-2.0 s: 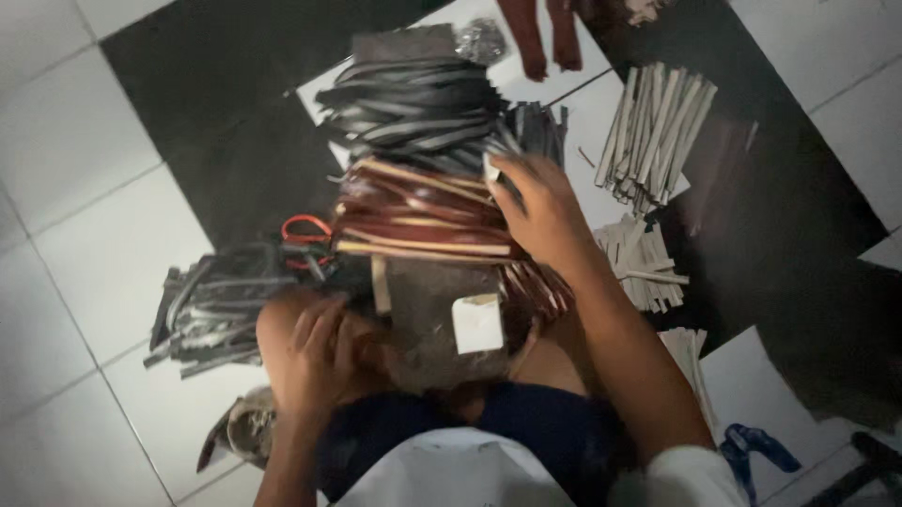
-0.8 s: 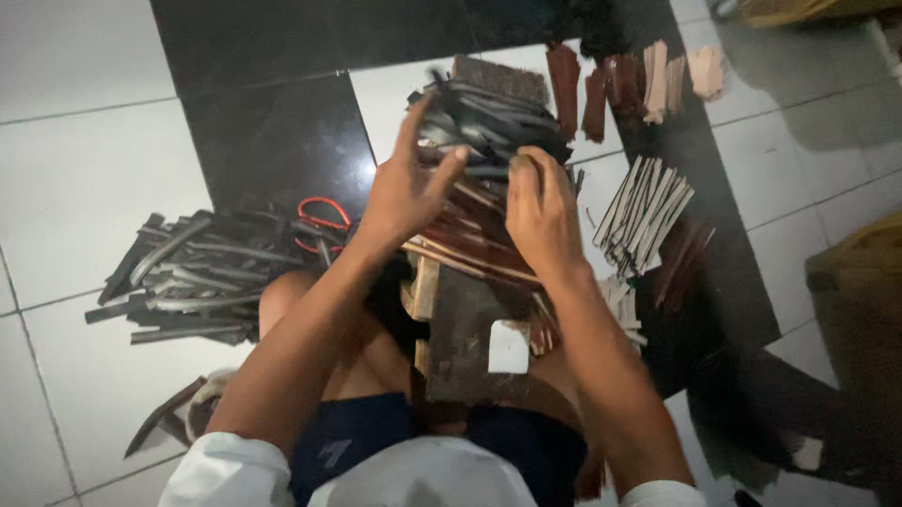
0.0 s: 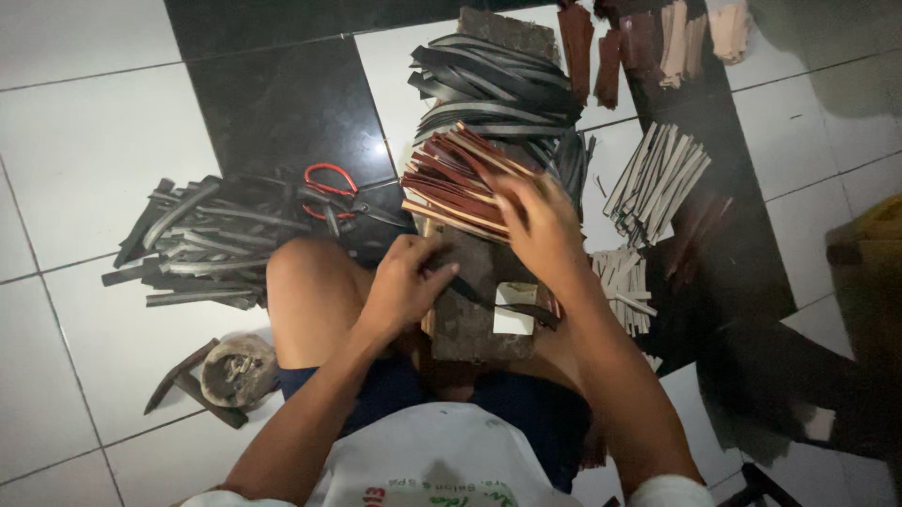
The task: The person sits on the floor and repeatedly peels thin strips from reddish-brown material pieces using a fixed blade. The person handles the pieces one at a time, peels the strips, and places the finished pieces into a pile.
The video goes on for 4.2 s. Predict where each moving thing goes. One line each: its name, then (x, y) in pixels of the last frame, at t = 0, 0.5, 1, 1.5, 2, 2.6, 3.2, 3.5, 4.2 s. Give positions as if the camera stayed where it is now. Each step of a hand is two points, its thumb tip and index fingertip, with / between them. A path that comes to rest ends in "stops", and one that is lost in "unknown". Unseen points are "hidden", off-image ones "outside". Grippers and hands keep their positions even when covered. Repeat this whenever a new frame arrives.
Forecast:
black strip: (490, 303) (487, 310) (497, 303) (473, 318) hidden hidden hidden hidden hidden
reddish-brown strip: hidden (531, 160) (590, 167) (485, 341) (471, 312) (467, 307) (474, 316) stops
left hand: (452, 269)/(443, 233) (444, 273)/(443, 251) (454, 272)/(448, 239) (447, 294)/(443, 274) (442, 294)/(441, 278) (447, 294)/(441, 276) (441, 315)/(461, 300) (440, 327)/(463, 308) (447, 338)/(451, 303)
right hand: (499, 205)/(501, 186) (526, 139)/(526, 135) (623, 127)/(625, 120) (492, 332)/(492, 323) (480, 309)/(483, 305) (477, 307)/(479, 300) (487, 318)/(498, 310) (484, 319)/(496, 313) (490, 314)/(501, 303)

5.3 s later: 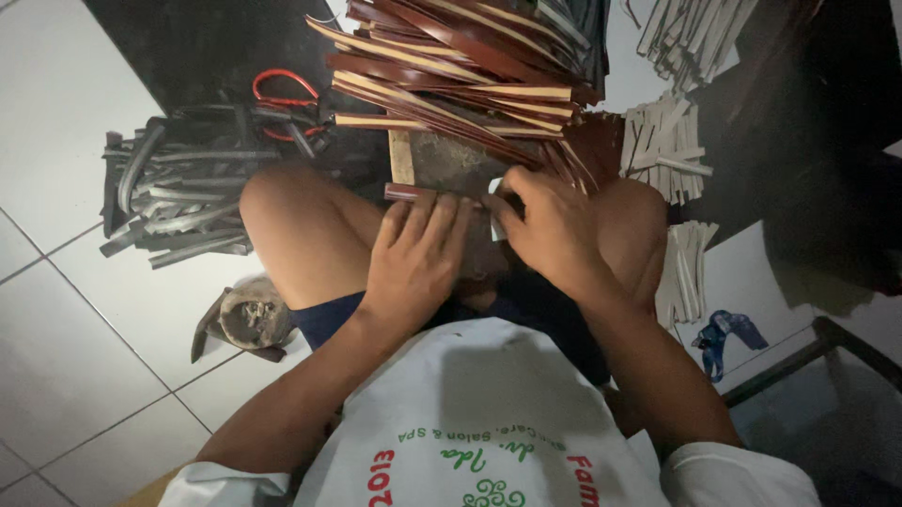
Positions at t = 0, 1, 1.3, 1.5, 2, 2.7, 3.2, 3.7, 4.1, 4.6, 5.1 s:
reddish-brown strip: (476, 203) (485, 196) (484, 196) (480, 195) (451, 195) (450, 198) (449, 200) (449, 203) (453, 207) (453, 224) (441, 197)
left hand: (454, 240)/(460, 198) (451, 228)/(467, 191) (468, 239)/(477, 191) (486, 238)/(491, 192) (469, 239)/(478, 193) (476, 245)/(483, 197) (498, 261)/(510, 204) (517, 255)/(536, 208) (515, 261)/(537, 215) (505, 260)/(510, 264) (436, 194)/(439, 201)
right hand: (486, 199)/(504, 191) (525, 202)/(527, 192) (526, 202)/(530, 190) (525, 202)/(531, 188) (500, 204)/(513, 191) (540, 203)/(541, 199) (542, 208)/(548, 202) (555, 214)/(555, 205) (550, 216)/(555, 210) (528, 270)/(525, 255) (529, 291)/(526, 300)

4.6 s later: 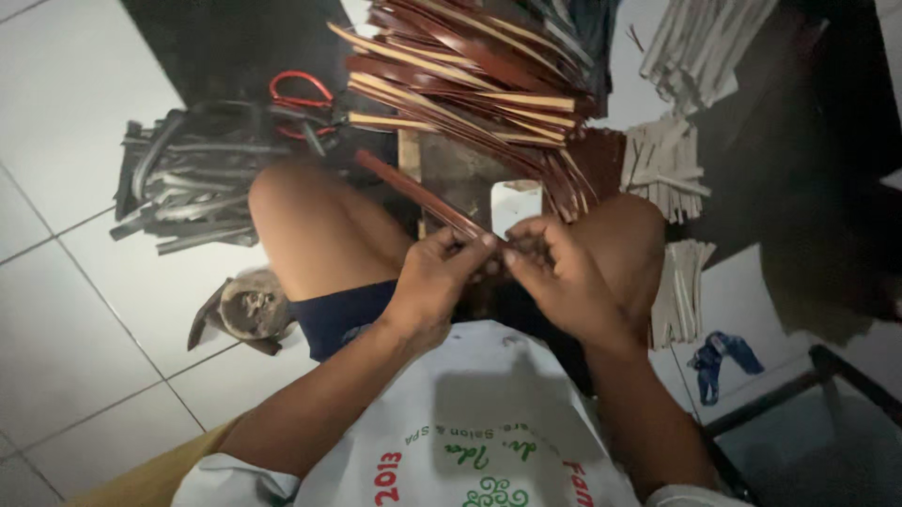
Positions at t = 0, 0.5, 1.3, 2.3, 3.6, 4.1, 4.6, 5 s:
reddish-brown strip: (440, 208) (428, 179) (730, 40) hidden hidden hidden hidden hidden
black strip: hidden hidden hidden hidden (474, 193) (470, 193) (436, 176) hidden
reddish-brown strip: hidden hidden hidden hidden hidden outside (469, 188) (433, 172)
left hand: (487, 245)/(492, 251) (421, 173)/(425, 181) (420, 92)/(426, 71) (358, 120)/(366, 105) (416, 171)/(397, 144) (407, 174)/(396, 154) (404, 166)/(396, 153) (400, 163)/(393, 151)
right hand: (509, 257)/(508, 244) (509, 277)/(506, 287) (712, 196)/(701, 203) outside (495, 122)/(498, 93) (504, 77)/(510, 59) (490, 190)/(484, 183) (450, 172)/(453, 173)

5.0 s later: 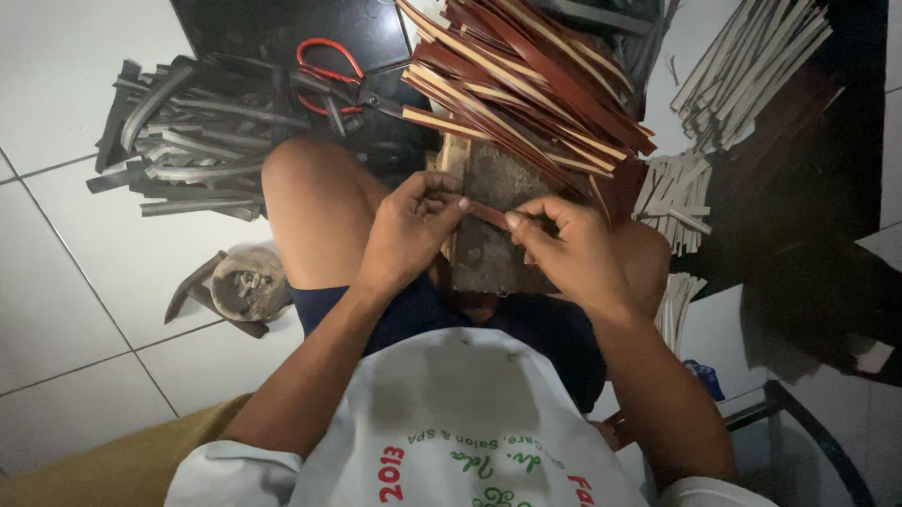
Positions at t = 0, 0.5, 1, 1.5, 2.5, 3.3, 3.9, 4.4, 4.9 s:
reddish-brown strip: (493, 217) (483, 211) (485, 213) (502, 224) (484, 217) (514, 227) (522, 235) (503, 225) (503, 225)
left hand: (465, 205)/(457, 189) (458, 198)/(456, 184) (467, 203)/(451, 185) (461, 214)/(477, 201) (464, 249)/(474, 211) (474, 253)/(489, 212) (486, 261)/(505, 223) (474, 256)/(494, 219) (477, 257)/(498, 220)
right hand: (512, 222)/(510, 219) (501, 215)/(505, 222) (496, 213)/(503, 223) (519, 227)/(531, 228) (485, 213)/(507, 212) (532, 232)/(544, 236) (539, 241)/(546, 231) (522, 238)/(528, 225) (542, 241)/(544, 230)

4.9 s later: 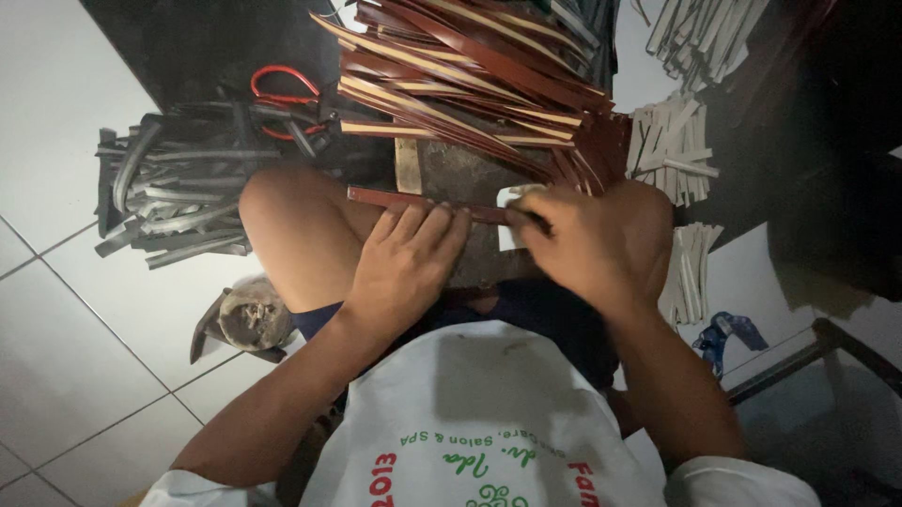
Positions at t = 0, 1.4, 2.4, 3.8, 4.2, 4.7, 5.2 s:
reddish-brown strip: (469, 213) (465, 215) (450, 222) (438, 230) (460, 228) (829, 3) hidden
left hand: (447, 251)/(461, 209) (505, 269)/(529, 224) (508, 275)/(525, 229) (398, 198)/(409, 199) (365, 116)/(384, 129) (413, 141)/(429, 115) (395, 180)/(398, 165)
right hand: (514, 220)/(516, 209) (559, 233)/(560, 228) (542, 235)/(552, 223) (520, 319)/(523, 324) (538, 327)/(541, 334) (773, 169)/(771, 160) (709, 100)/(718, 93)

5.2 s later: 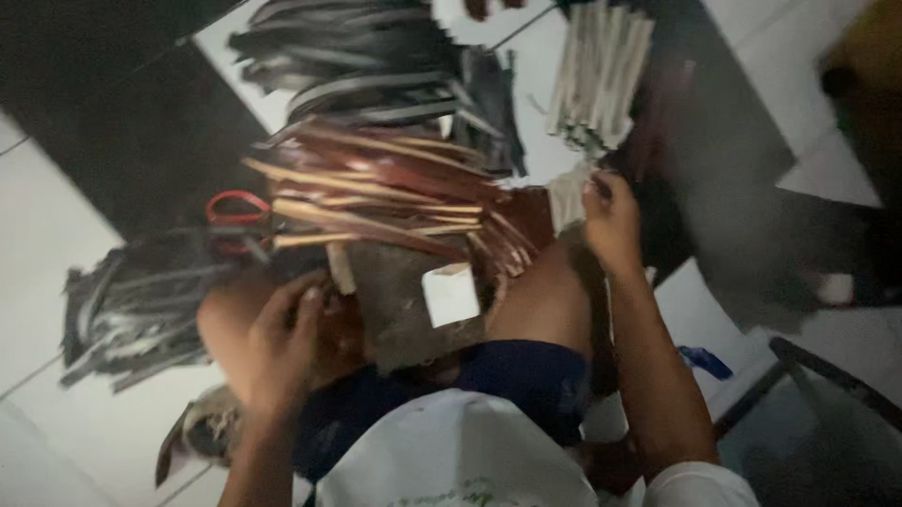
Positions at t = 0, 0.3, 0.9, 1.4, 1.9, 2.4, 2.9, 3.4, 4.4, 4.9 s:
black strip: hidden hidden hidden (381, 308) (416, 304) (399, 310) hidden hidden hidden hidden
reddish-brown strip: hidden hidden hidden hidden hidden (386, 267) (381, 298) (373, 296) (371, 298) (383, 303)
left hand: (321, 289)/(325, 274) (316, 273)/(318, 254) (297, 283)/(303, 267) (333, 289)/(326, 268) (366, 293)/(340, 277) (346, 298)/(333, 280) (345, 296)/(341, 281) (337, 296)/(336, 281) (343, 292)/(336, 281) (346, 303)/(348, 287)
right hand: (583, 179)/(591, 171) (408, 160)/(408, 136) (343, 79)/(338, 41) (414, 332)/(417, 302) (358, 167)/(360, 150) (412, 282)/(407, 258) (398, 297)/(407, 300) (392, 292)/(402, 298) (385, 294)/(395, 297) (403, 299)/(416, 294)

